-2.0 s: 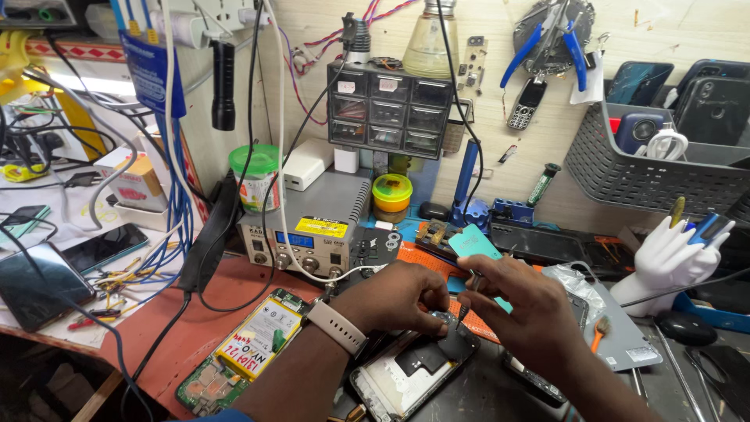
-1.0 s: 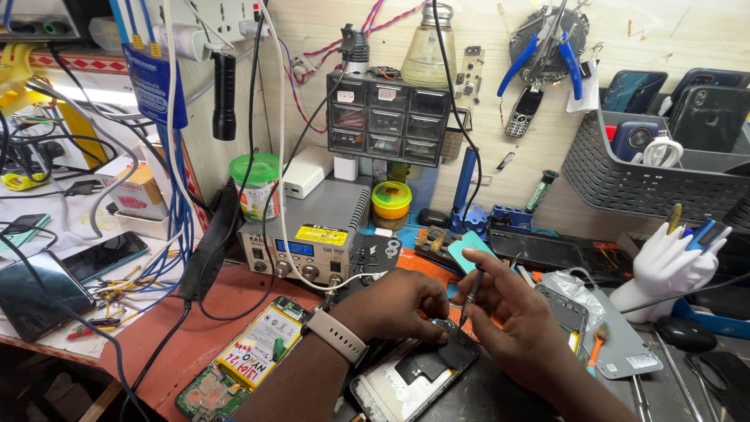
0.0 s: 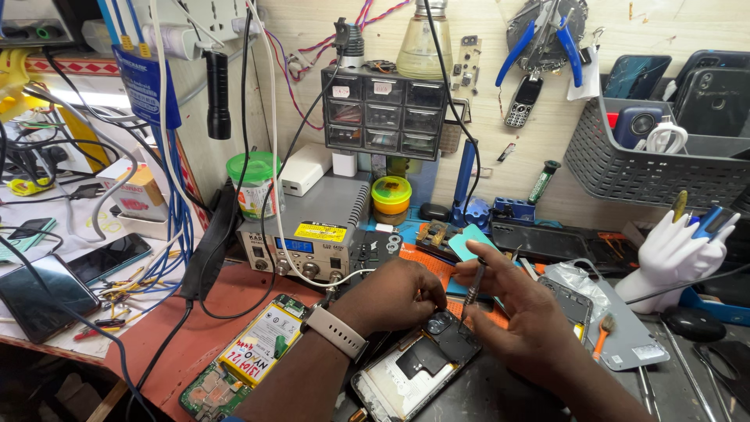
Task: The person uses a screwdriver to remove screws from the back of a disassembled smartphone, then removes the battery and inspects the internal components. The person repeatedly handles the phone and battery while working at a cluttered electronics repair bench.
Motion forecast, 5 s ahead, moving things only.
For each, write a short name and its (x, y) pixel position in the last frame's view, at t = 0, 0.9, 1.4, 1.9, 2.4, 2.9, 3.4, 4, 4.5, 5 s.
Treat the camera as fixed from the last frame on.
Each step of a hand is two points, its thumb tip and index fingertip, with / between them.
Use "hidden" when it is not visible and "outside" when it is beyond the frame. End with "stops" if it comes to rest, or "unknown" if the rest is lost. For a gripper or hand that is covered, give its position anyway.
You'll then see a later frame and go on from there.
smartphone with back cover removed: (417, 366) (418, 365) (414, 371) (416, 370) (403, 373) stops
silver precision screwdriver: (473, 290) (477, 287) (467, 292) (469, 286) (470, 285) (469, 282) (468, 284) (447, 284) (435, 288) (422, 290)
left hand: (429, 308)/(441, 307) (435, 314)/(439, 308) (440, 323)/(438, 309) (441, 323)/(438, 309) (431, 294)/(442, 291) (422, 290)/(431, 286) (421, 293)/(431, 287) (410, 259)/(413, 257) stops
right hand: (470, 314)/(470, 244) (475, 301)/(481, 243) (465, 291)/(466, 247) (465, 298)/(462, 240) (469, 304)/(469, 240) (461, 303)/(462, 231) (466, 307)/(468, 238) (446, 304)/(452, 241) (435, 309)/(433, 252) (425, 297)/(412, 254)

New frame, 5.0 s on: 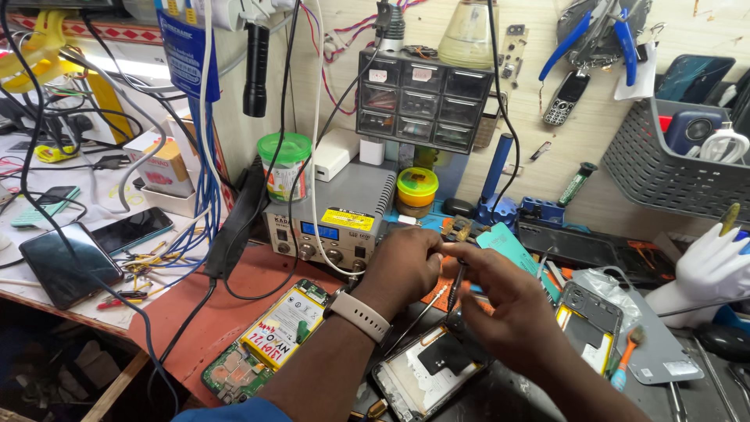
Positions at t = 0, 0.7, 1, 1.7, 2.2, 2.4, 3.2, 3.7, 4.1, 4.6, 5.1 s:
smartphone with back cover removed: (429, 368) (429, 368) (429, 368) (429, 368) (429, 368) (429, 368) (485, 324) (452, 314) (484, 287) (454, 274) (460, 235)
silver precision screwdriver: (456, 286) (461, 287) (461, 282) (466, 278) (470, 278) (522, 259) (494, 299) (542, 243) (526, 276) (557, 275) (517, 277)
left hand: (439, 256)/(438, 252) (439, 260)/(440, 257) (438, 259)/(440, 256) (440, 260)/(441, 257) (443, 261)/(444, 258) (473, 298)/(449, 287) (465, 328)/(444, 327) (432, 278)/(431, 291) (481, 248)/(476, 295) (444, 238)/(470, 283) (427, 212)/(476, 229)
right hand: (458, 293)/(448, 248) (463, 300)/(455, 243) (452, 308)/(458, 233) (455, 305)/(463, 232) (458, 304)/(470, 235) (511, 265)/(548, 204) (520, 310)/(509, 281) (550, 264)/(549, 251) (546, 287)/(551, 287) (553, 274)/(543, 272) (529, 291)/(524, 282)

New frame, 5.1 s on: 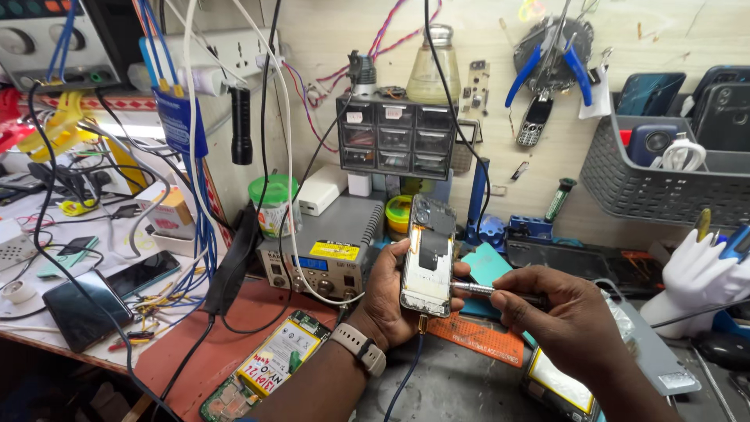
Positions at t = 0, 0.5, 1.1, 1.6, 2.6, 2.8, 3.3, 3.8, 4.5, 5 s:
smartphone with back cover removed: (429, 256) (421, 253) (424, 256) (421, 253) (424, 254) (424, 256) (420, 255) (435, 255) (448, 259) (442, 257)
silver precision screwdriver: (490, 291) (484, 307) (476, 310) (462, 315) (457, 313) (455, 313) (456, 302) (471, 307) (457, 315) (449, 317)
left hand: (403, 238)/(450, 250) (393, 236)/(448, 245) (399, 238)/(446, 248) (398, 238)/(436, 249) (388, 232)/(444, 252) (389, 233)/(443, 250) (391, 239)/(435, 253) (396, 236)/(450, 250) (408, 241)/(455, 256) (405, 241)/(458, 264)
right hand: (500, 303)/(497, 295) (492, 312)/(492, 308) (481, 312)/(486, 306) (457, 328)/(460, 303) (460, 324)/(459, 308) (463, 326)/(461, 311) (450, 309)/(446, 286) (458, 312)/(460, 297) (470, 339)/(470, 324) (462, 331)/(468, 332)

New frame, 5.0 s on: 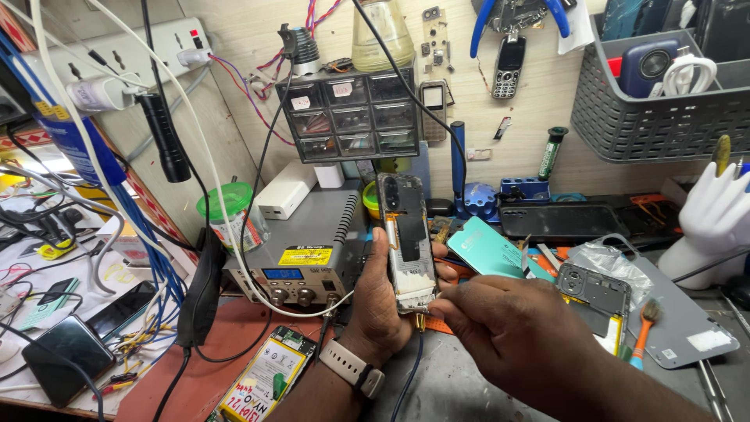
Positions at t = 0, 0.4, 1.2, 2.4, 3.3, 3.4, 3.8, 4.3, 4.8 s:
silver precision screwdriver: (429, 307) (440, 305) (442, 295) (475, 288) (441, 299) (441, 298) (439, 300) (427, 299) (446, 294)
left hand: (371, 228)/(436, 244) (371, 229)/(432, 242) (358, 225)/(431, 239) (348, 221)/(423, 223) (357, 221)/(426, 228) (357, 222)/(426, 230) (365, 226)/(428, 239) stops
right hand: (445, 322)/(454, 320) (446, 320)/(429, 288) (454, 308)/(456, 298) (477, 295)/(485, 288) (445, 310)/(450, 301) (445, 310)/(450, 299) (443, 310)/(442, 298) (440, 312)/(434, 279) (448, 312)/(437, 274)

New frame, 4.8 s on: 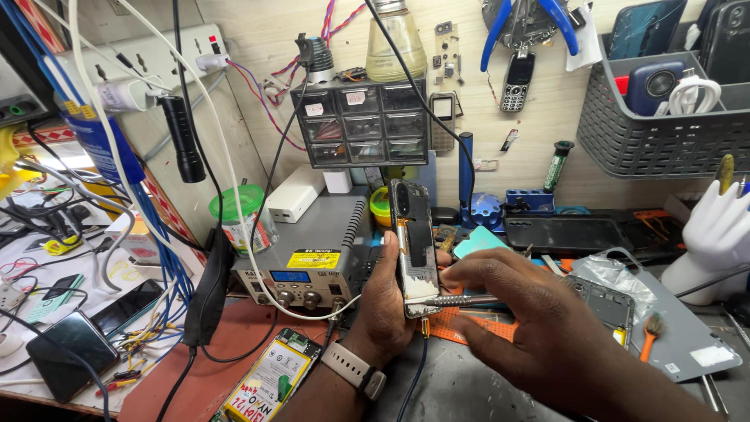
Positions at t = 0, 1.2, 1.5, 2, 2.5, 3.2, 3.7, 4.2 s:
silver precision screwdriver: (459, 300) (446, 293) (464, 264) (446, 290) (480, 287) (482, 287) (472, 282) (470, 272)
left hand: (382, 232)/(440, 249) (359, 232)/(431, 229) (368, 227)/(431, 230) (372, 229)/(432, 237) (426, 290)/(444, 240) (421, 283)/(446, 238) (404, 246)/(446, 248) (393, 242)/(442, 243)
right hand: (461, 319)/(451, 281) (465, 310)/(460, 283) (481, 286)/(484, 267) (463, 304)/(463, 285) (483, 289)/(487, 284) (493, 287)/(497, 285) (489, 272)/(470, 277) (499, 259)/(482, 267)

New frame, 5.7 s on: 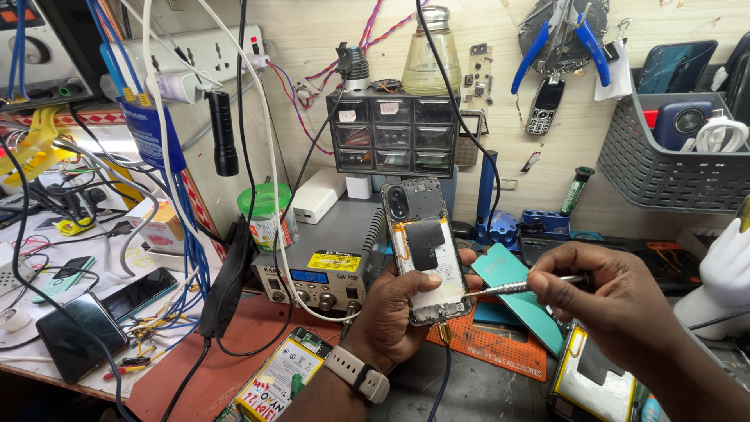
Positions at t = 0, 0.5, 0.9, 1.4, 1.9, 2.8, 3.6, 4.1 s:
smartphone with back cover removed: (424, 250) (422, 253) (421, 254) (418, 255) (423, 257) (447, 270) (489, 301) (491, 311)
silver precision screwdriver: (520, 286) (503, 304) (502, 306) (513, 300) (498, 310) (508, 359) stops
left hand: (433, 280)/(447, 241) (431, 276)/(445, 245) (431, 275)/(446, 247) (426, 272)/(444, 248) (431, 278)/(443, 249) (450, 293)/(471, 276) (484, 338)/(498, 331) (488, 318)/(495, 317)
right hand: (536, 285)/(533, 285) (507, 311)/(509, 311) (504, 310)/(515, 312) (511, 304)/(522, 305) (498, 330)/(501, 311) (496, 328)/(501, 317) (532, 283)/(547, 256) (513, 312)/(537, 280)

